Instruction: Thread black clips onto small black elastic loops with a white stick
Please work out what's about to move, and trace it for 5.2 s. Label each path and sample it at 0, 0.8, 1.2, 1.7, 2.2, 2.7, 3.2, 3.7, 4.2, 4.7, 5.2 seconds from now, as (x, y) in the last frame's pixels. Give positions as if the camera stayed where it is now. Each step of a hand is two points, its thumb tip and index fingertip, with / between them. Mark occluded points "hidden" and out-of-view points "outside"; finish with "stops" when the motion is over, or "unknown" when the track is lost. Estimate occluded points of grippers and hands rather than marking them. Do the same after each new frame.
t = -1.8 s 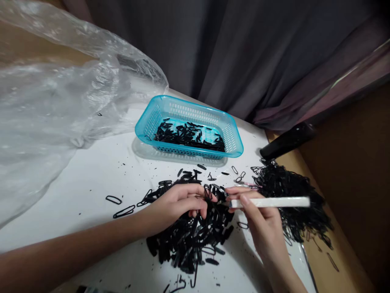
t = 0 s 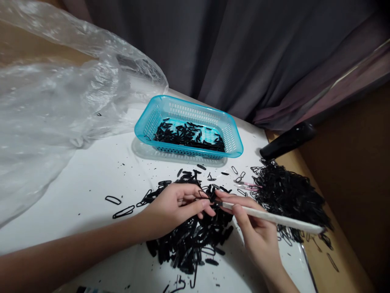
white stick with blade tip: (268, 217) (271, 224) (270, 226) (275, 250) (271, 250) (274, 233) (277, 194) (276, 204) (247, 207) (250, 217) (260, 207)
small black elastic loop: hidden (204, 196) (203, 196) (204, 198) (205, 200) (205, 201) (200, 194) (194, 181) (202, 185) (201, 195) (200, 206)
left hand: (211, 204)/(212, 209) (209, 204)/(206, 213) (208, 204)/(206, 215) (208, 205)/(205, 214) (205, 207)/(204, 215) (206, 207)/(206, 216) (204, 201)/(200, 208) (201, 187)/(196, 197) (207, 189)/(202, 202) (214, 205)/(212, 198) (215, 220)/(209, 218)
right hand: (233, 204)/(222, 202) (230, 210)/(219, 204) (229, 210)/(218, 204) (223, 219)/(213, 206) (221, 217)/(211, 208) (228, 208)/(219, 201) (255, 183)/(249, 185) (246, 193)/(235, 196) (224, 212)/(217, 219) (221, 223)/(216, 235) (232, 207)/(226, 219)

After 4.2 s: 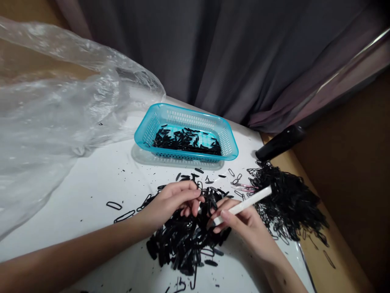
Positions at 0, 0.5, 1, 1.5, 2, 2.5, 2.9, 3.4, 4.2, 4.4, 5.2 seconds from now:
white stick with blade tip: (241, 207) (244, 216) (253, 206) (257, 210) (262, 209) (263, 212) (267, 209) (266, 208) (239, 246) (236, 247) (254, 238)
small black elastic loop: (199, 187) (198, 198) (197, 208) (194, 199) (194, 201) (191, 194) (186, 193) (187, 193) (185, 203) (186, 205) hidden
small black clip: hidden (211, 211) (214, 215) (214, 205) (212, 203) (210, 201) (210, 201) (213, 200) (203, 219) (205, 225) (219, 242)
left hand: (204, 191)/(200, 203) (211, 206)/(209, 200) (212, 221)/(207, 219) (210, 204)/(204, 210) (211, 206)/(205, 212) (208, 201)/(204, 203) (207, 194)/(201, 206) (210, 199)/(206, 205) (206, 219)/(188, 222) (202, 224)/(188, 226) (196, 226)/(178, 228)
right hand: (220, 212)/(213, 220) (217, 223)/(213, 234) (227, 207)/(222, 219) (229, 211)/(222, 219) (230, 201)/(219, 203) (229, 203)/(217, 203) (231, 199)/(219, 200) (232, 199)/(220, 197) (205, 227)/(204, 224) (201, 239)/(210, 232) (212, 256)/(238, 242)

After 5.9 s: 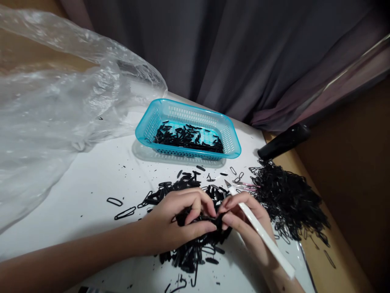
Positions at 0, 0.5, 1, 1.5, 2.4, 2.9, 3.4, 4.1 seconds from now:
white stick with blade tip: (259, 229) (254, 228) (225, 239) (231, 257) (258, 240) (251, 246) (310, 224) (231, 198)
small black elastic loop: hidden hidden hidden hidden (188, 193) (194, 183) (287, 174) hidden
small black clip: (219, 221) (215, 210) (208, 207) (215, 207) (230, 205) (222, 218) (301, 186) hidden
left hand: (215, 222)/(185, 225) (205, 215)/(185, 225) (201, 210)/(183, 222) (199, 205)/(181, 203) (196, 185)/(201, 188) (197, 178)/(203, 174) (293, 146)/(296, 178) (231, 184)/(220, 178)
right hand: (222, 217)/(228, 210) (219, 208)/(229, 205) (216, 219)/(207, 209) (209, 274)/(195, 267) (227, 208)/(228, 193) (216, 225)/(220, 212) (297, 191)/(293, 187) (223, 178)/(224, 183)

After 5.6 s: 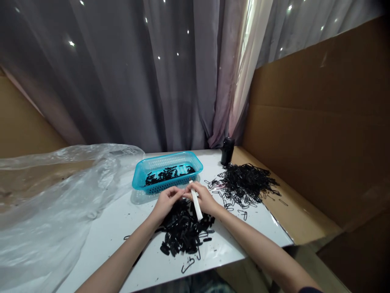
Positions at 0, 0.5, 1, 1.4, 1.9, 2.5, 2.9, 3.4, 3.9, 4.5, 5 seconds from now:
white stick with blade tip: (196, 203) (195, 203) (196, 200) (201, 199) (198, 203) (194, 205) (196, 203) (211, 186) (217, 178) (230, 176) (212, 187)
left hand: (184, 190)/(184, 193) (185, 190)/(188, 192) (186, 189)/(189, 191) (185, 189)/(186, 192) (184, 187)/(186, 187) (185, 188)/(188, 189) (189, 190)/(192, 195) (190, 194)/(191, 205) (186, 190)/(191, 198) (182, 187)/(181, 191) (193, 204)/(189, 204)
right hand: (182, 194)/(182, 189) (181, 198)/(179, 191) (182, 195)/(180, 190) (185, 193)/(184, 190) (185, 193)/(186, 194) (186, 197)/(186, 197) (186, 194)/(185, 188) (203, 173)/(204, 169) (208, 168)/(209, 169) (220, 164)/(221, 165) (198, 182)/(197, 179)

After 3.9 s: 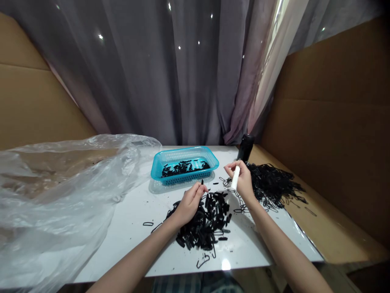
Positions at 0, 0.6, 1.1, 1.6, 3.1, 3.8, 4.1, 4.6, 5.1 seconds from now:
white stick with blade tip: (236, 177) (249, 175) (228, 185) (217, 194) (226, 200) (227, 197) (227, 191) (250, 173) (242, 194)
left hand: (203, 186)/(207, 194) (198, 182)/(196, 186) (208, 200)/(204, 200) (205, 189)/(205, 191) (213, 200)/(213, 201) (206, 194)/(206, 193) (209, 192)/(209, 191) (206, 190)/(209, 191) (210, 197)/(208, 195)
right hand: (227, 165)/(227, 166) (239, 162)/(240, 163) (214, 178)/(213, 176) (205, 186)/(204, 185) (210, 197)/(210, 195) (210, 195)/(220, 190) (215, 183)/(224, 185) (244, 162)/(246, 164) (224, 189)/(228, 191)

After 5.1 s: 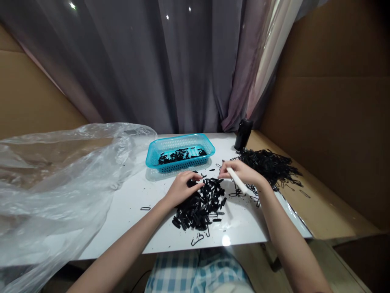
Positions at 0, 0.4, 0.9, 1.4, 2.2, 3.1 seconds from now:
white stick with blade tip: (236, 179) (224, 196) (232, 186) (227, 228) (235, 225) (228, 239)
left hand: (204, 183)/(202, 181) (210, 207)/(213, 193) (203, 189)/(207, 189) (178, 225)/(186, 221) (196, 234)/(197, 238) (148, 238)/(150, 235)
right hand: (218, 175)/(222, 177) (218, 207)/(218, 195) (217, 181)/(224, 179) (223, 222)/(222, 224) (228, 217)/(228, 218) (221, 251)/(217, 246)

